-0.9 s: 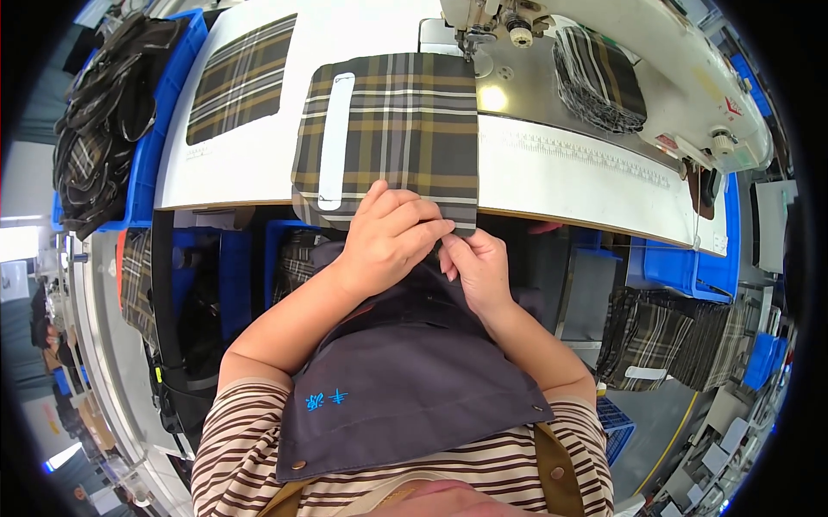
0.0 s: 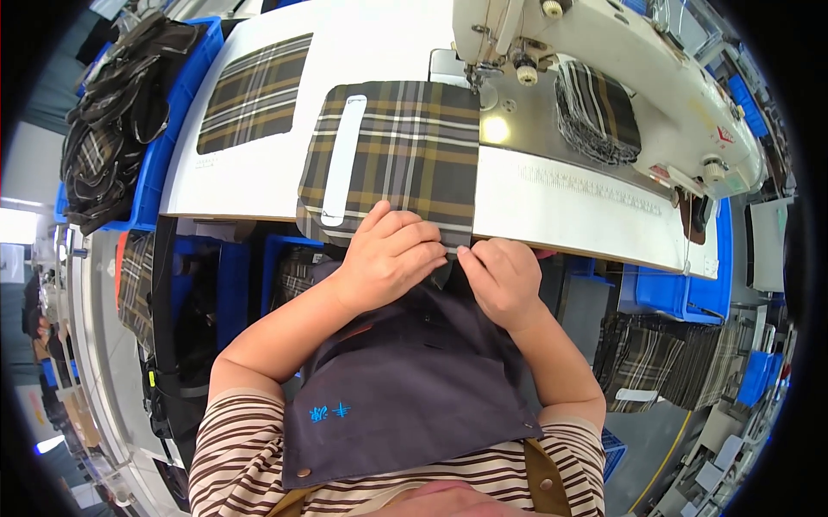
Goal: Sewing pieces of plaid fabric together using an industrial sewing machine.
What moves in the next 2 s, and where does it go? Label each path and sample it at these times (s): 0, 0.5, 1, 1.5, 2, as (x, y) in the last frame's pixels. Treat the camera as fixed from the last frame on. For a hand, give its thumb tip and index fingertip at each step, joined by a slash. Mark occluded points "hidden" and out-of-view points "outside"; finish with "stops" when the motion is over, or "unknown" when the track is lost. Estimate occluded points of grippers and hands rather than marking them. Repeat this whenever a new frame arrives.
plaid fabric panel with white strip: (392, 162) (392, 149) (395, 121) (397, 98) (402, 80)
left hand: (436, 256)/(444, 245) (447, 217)/(466, 181) (453, 185)/(468, 150) (457, 154)/(467, 121) (456, 127)/(456, 99)
right hand: (469, 265)/(465, 253) (469, 257)/(467, 243) (477, 214)/(479, 208) (482, 180)/(485, 176) (486, 159)/(481, 143)

